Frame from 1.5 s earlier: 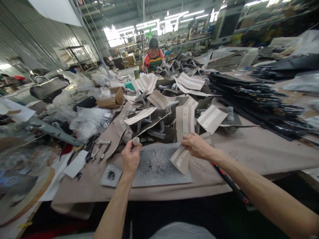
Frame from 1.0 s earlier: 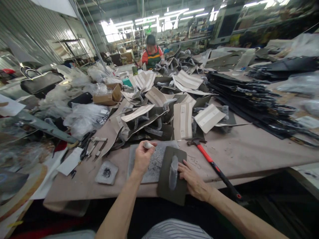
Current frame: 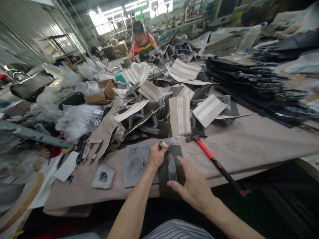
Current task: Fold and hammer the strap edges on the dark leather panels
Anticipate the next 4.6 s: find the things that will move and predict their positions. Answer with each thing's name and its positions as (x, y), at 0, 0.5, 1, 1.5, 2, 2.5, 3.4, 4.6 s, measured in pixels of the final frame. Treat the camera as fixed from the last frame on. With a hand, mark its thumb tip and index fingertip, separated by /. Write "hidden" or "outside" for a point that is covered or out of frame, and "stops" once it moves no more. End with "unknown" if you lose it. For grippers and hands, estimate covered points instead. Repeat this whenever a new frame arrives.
red and black claw hammer: (214, 161) (214, 161) (211, 160) (211, 165) (203, 147) (202, 148) (213, 163) (210, 159)
small cylindrical metal punch: (163, 144) (163, 146) (164, 146) (167, 148) (168, 148) (168, 148) (168, 149) (163, 146)
left hand: (169, 146)/(166, 145) (169, 149)/(167, 146) (168, 149)/(168, 147) (170, 152)/(171, 150) (170, 152)/(171, 152) (170, 154)/(172, 153) (171, 150)/(170, 148) (168, 148)/(166, 146)
right hand: (175, 176)/(178, 159) (176, 173)/(172, 167) (200, 158)/(203, 153) (202, 156)/(202, 159) (196, 147)/(203, 153) (194, 150)/(198, 156) (177, 186)/(171, 183) (203, 156)/(207, 152)

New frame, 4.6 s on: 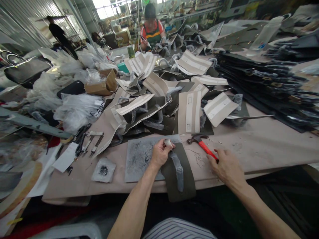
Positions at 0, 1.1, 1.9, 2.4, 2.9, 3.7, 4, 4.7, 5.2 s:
red and black claw hammer: (216, 159) (311, 108) (215, 164) stops
small cylindrical metal punch: (168, 143) (173, 146) (172, 146) (141, 135) (149, 148) (148, 146) (147, 147) (160, 145) (162, 146)
dark leather panel with wrapped strap and beige back: (178, 172) (178, 172) (179, 173) (177, 165) hidden hidden hidden hidden hidden
dark leather panel with wrapped strap and beige back: (220, 109) (220, 109) (220, 109) (220, 109) (220, 109) (234, 98) (190, 159) (175, 177) (173, 173)
left hand: (173, 145)/(171, 143) (174, 150)/(176, 150) (175, 150)/(175, 147) (151, 137)/(147, 136) (152, 148)/(152, 148) (153, 147)/(151, 146) (152, 148)/(150, 147) (165, 148)/(164, 145) (167, 149)/(164, 146)
right hand: (208, 155)/(213, 152) (237, 136)/(228, 145) (190, 171)/(179, 161) (192, 158)/(191, 156) unknown

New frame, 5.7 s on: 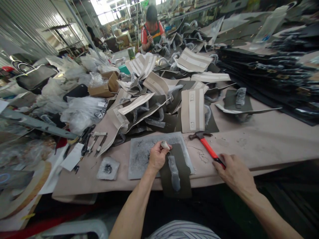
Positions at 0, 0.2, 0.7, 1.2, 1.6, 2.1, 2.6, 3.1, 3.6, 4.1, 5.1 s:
red and black claw hammer: (218, 160) (215, 160) (207, 156) (206, 158) (215, 154) (221, 162) (221, 162) (218, 157) (213, 156) (258, 117) (218, 162)
small cylindrical metal punch: (164, 145) (166, 146) (170, 148) (170, 149) (170, 148) (152, 137) (167, 142) (167, 141) (171, 142) (173, 143) (159, 139)
left hand: (169, 148)/(168, 144) (169, 149)/(170, 147) (170, 152)/(173, 150) (170, 153)/(173, 151) (171, 153)/(172, 150) (160, 138)/(156, 137) (172, 144)/(170, 141) (171, 143)/(170, 142) (173, 146)/(174, 145) (174, 148)/(176, 147) (165, 141)/(163, 141)
right hand: (215, 160)/(221, 155) (212, 162)/(215, 162) (201, 157)/(209, 163) (196, 160)/(206, 165) (209, 152)/(209, 149) (178, 168)/(176, 169) (170, 165)/(175, 155) (212, 156)/(217, 155) (206, 145)/(205, 153) (236, 123)/(235, 133) (177, 169)/(174, 161)

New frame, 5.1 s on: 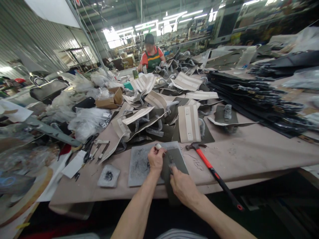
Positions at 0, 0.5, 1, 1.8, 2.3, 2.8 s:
small cylindrical metal punch: (158, 147) (152, 152) (153, 151) (151, 150) (163, 148) (166, 148)
dark leather panel with wrapped strap and beige back: (189, 123) (189, 123) (185, 143) (177, 180) (175, 177) (175, 177)
left hand: (164, 149)/(162, 149) (154, 152)/(156, 154) (157, 152)/(155, 152) (155, 151)/(154, 149) (167, 150)/(165, 149) (169, 153)/(170, 152)

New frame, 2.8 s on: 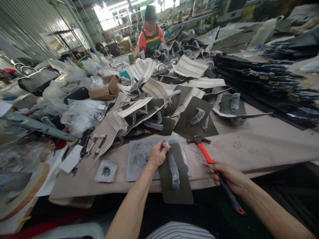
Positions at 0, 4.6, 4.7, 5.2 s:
red and black claw hammer: (216, 169) (210, 165) stops
small cylindrical metal punch: (165, 143) (166, 151) (166, 151) (169, 147)
left hand: (168, 148)/(169, 147) (157, 177)/(158, 179) (157, 163)/(157, 159) (171, 152)/(172, 141)
right hand: (206, 166)/(208, 166) (169, 228)/(164, 219) (179, 189)/(175, 186) (181, 172)/(166, 164)

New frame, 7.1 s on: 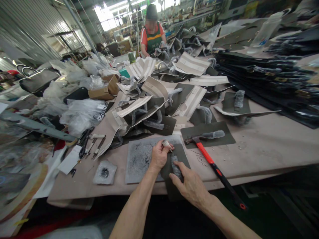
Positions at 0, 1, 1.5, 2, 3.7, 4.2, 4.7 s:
red and black claw hammer: (213, 165) (213, 164) (222, 150) (221, 146) (220, 166) stops
small cylindrical metal punch: (166, 143) (168, 144) (171, 147) (172, 148) hidden hidden hidden
left hand: (171, 144)/(170, 144) (171, 147)/(171, 146) (173, 152)/(175, 151) (173, 152)/(175, 151) (153, 150)/(153, 148) unknown
right hand: (173, 174)/(173, 164) (211, 164)/(212, 163) (209, 152)/(211, 160) (212, 146)/(215, 154) unknown

